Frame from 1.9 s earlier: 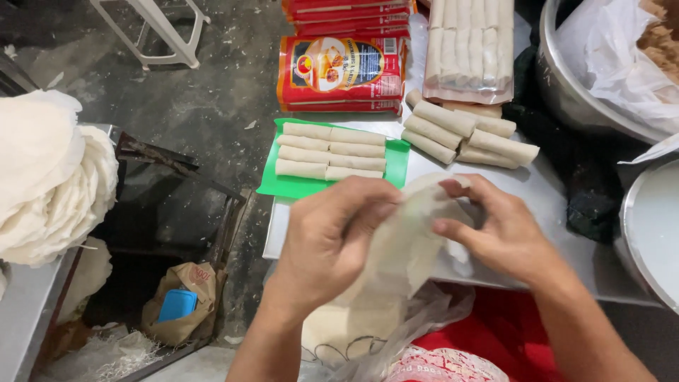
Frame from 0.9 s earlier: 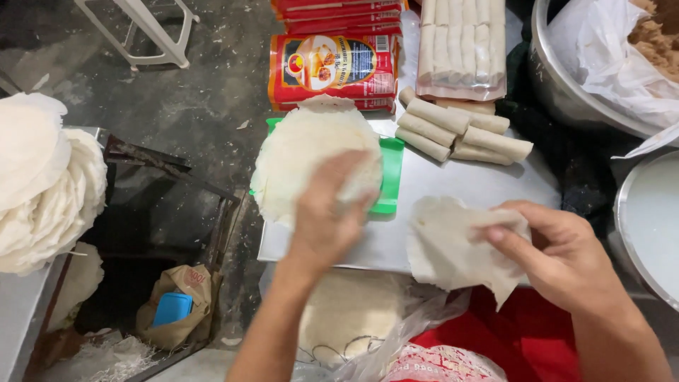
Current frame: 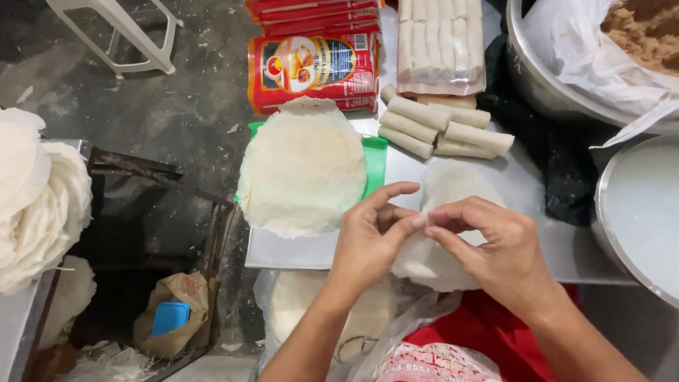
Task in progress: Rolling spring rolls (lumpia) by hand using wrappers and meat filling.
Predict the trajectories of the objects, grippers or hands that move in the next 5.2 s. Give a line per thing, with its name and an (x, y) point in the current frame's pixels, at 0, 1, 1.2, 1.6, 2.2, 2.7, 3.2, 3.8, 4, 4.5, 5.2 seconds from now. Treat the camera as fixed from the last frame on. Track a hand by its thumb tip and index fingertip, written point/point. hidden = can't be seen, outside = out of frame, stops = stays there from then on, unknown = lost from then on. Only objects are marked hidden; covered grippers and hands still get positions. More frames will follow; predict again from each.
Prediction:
thin torn lumpia wrapper / spring roll: (451, 228) (464, 224) (474, 237) (485, 267) (449, 229) (457, 220) (444, 225) (438, 230) stops
left hand: (424, 220)/(419, 190) (425, 226)/(448, 204) (423, 248)/(472, 218) (426, 274)/(469, 251) (444, 295)/(451, 281) (462, 256)/(450, 240) (453, 271)/(460, 274) (449, 275)/(456, 283) (443, 269)/(453, 282) (444, 268)/(452, 281) (437, 264)/(452, 282)

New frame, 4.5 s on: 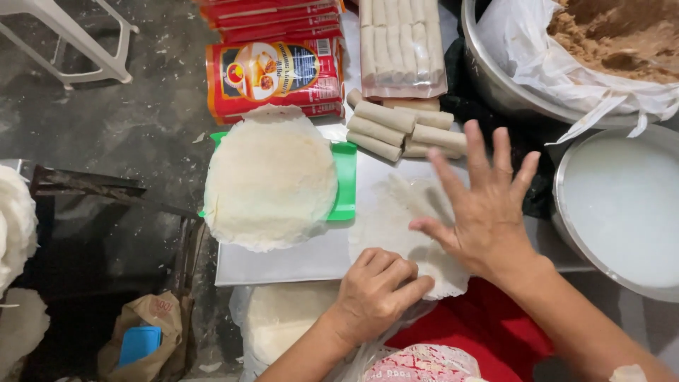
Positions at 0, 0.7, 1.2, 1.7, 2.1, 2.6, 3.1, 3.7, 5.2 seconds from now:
metal fork: hidden hidden hidden hidden outside (657, 6) outside (501, 254) (455, 256)
left hand: (416, 267)/(424, 280) (409, 264)/(424, 281) (418, 267)/(423, 283) (423, 266)/(430, 282) (433, 279)/(432, 288) (460, 297)/(427, 285) (428, 273)/(434, 279) (414, 270)/(429, 278) (422, 269)/(425, 281)
right hand: (409, 229)/(423, 158) (458, 207)/(407, 188) (471, 197)/(429, 177) outside outside (667, 7)/(656, 11) outside (560, 269)/(521, 254) (508, 263)/(477, 257)

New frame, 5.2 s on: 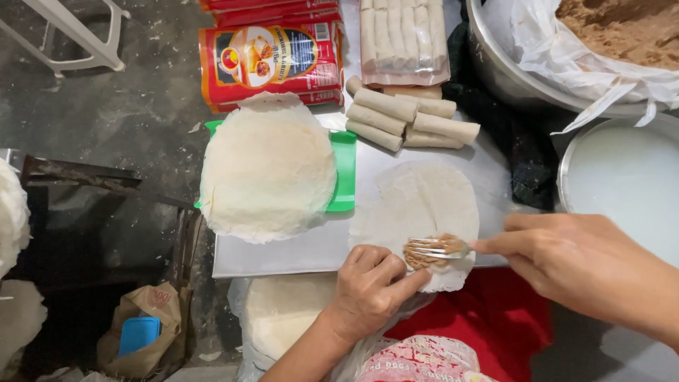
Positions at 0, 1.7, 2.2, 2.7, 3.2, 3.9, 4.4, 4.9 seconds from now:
thin torn lumpia wrapper / spring roll: (414, 221) (423, 213) (421, 213) (426, 210) (433, 206) (414, 204) (423, 200) (423, 203)
metal fork: (454, 249) hidden (676, 71) stops
left hand: (420, 262)/(424, 274) (426, 251)/(432, 251) (411, 215)/(427, 195) (405, 233)/(411, 241) (412, 218)/(422, 225) (384, 232)/(391, 219) (417, 226)/(430, 221) (414, 219)/(414, 226)
right hand: (507, 256)/(475, 250) outside/(664, 32) (430, 246)/(428, 244) (435, 246)/(437, 237) (474, 227)/(465, 208) (446, 224)/(428, 228) (442, 226)/(425, 225) (433, 224)/(428, 220)

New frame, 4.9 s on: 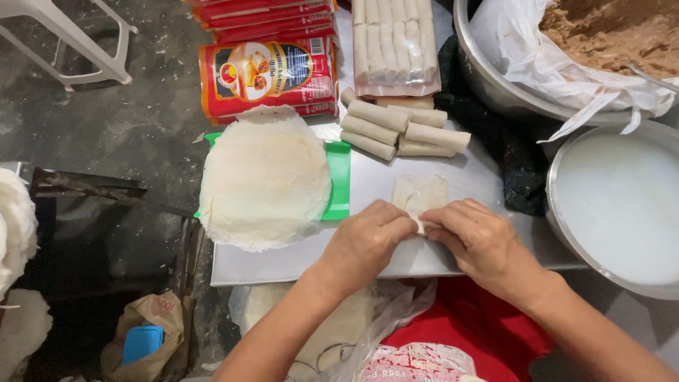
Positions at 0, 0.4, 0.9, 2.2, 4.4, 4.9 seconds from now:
thin torn lumpia wrapper / spring roll: (419, 210) (421, 208) (421, 202) (423, 183) hidden (438, 208)
left hand: (409, 226)/(409, 233) (411, 225)/(400, 226) (399, 201)/(400, 211) (394, 187)/(400, 182) unknown
right hand: (428, 230)/(423, 226) (433, 216)/(431, 219) (433, 211)/(428, 212) (438, 180)/(436, 183) outside outside

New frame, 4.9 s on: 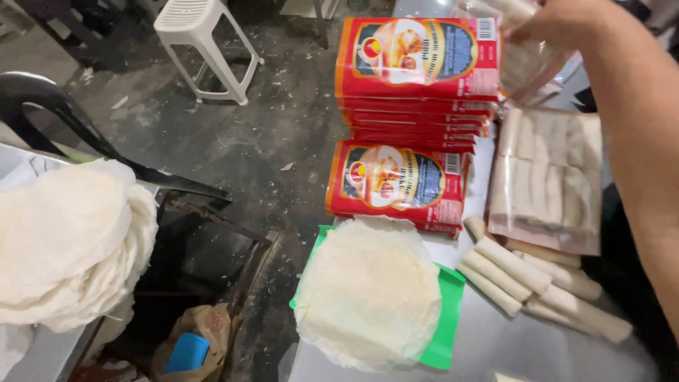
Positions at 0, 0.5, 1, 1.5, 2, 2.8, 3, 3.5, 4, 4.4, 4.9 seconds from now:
plastic pack of spring rolls: (534, 51) (678, 147) outside outside outside outside outside outside outside outside outside
pale spring roll: hidden hidden outside outside outside outside outside outside (577, 298) (604, 311) (611, 323)
right hand: (506, 38)/(529, 27) outside outside outside outside outside outside outside (604, 316)/(614, 309) (606, 347)/(632, 317) outside

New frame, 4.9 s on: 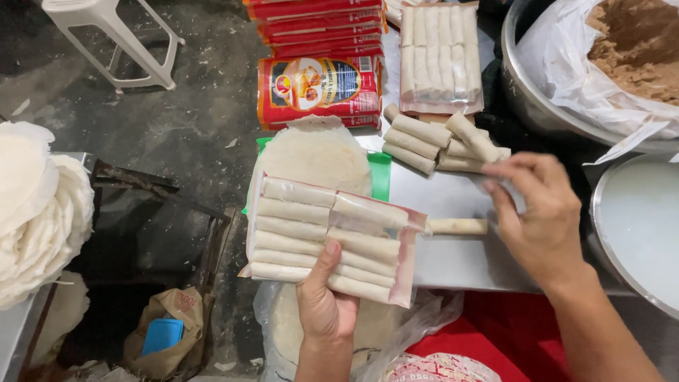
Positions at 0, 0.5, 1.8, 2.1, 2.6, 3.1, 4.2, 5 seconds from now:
thin torn lumpia wrapper / spring roll: (456, 226) (466, 235) (446, 260) (490, 262) (487, 245) (485, 232) (461, 208) (461, 208)
plastic pack of spring rolls: (332, 240) (337, 238) (411, 268) (472, 288) (465, 211) (460, 248) (442, 230) (442, 230)
left hand: (335, 244)/(311, 218) (340, 244)/(317, 217) (400, 260)/(396, 232) (418, 252)/(470, 247) (454, 190)/(457, 192) (469, 321)/(459, 311) (454, 268)/(441, 211) (454, 272)/(441, 214)
right hand: (493, 181)/(488, 168) (485, 247)/(485, 233) (529, 277)/(536, 232) (525, 293)/(508, 271) (488, 197)/(486, 176) (505, 308)/(491, 302) (432, 324)/(445, 217) (440, 319)/(443, 219)

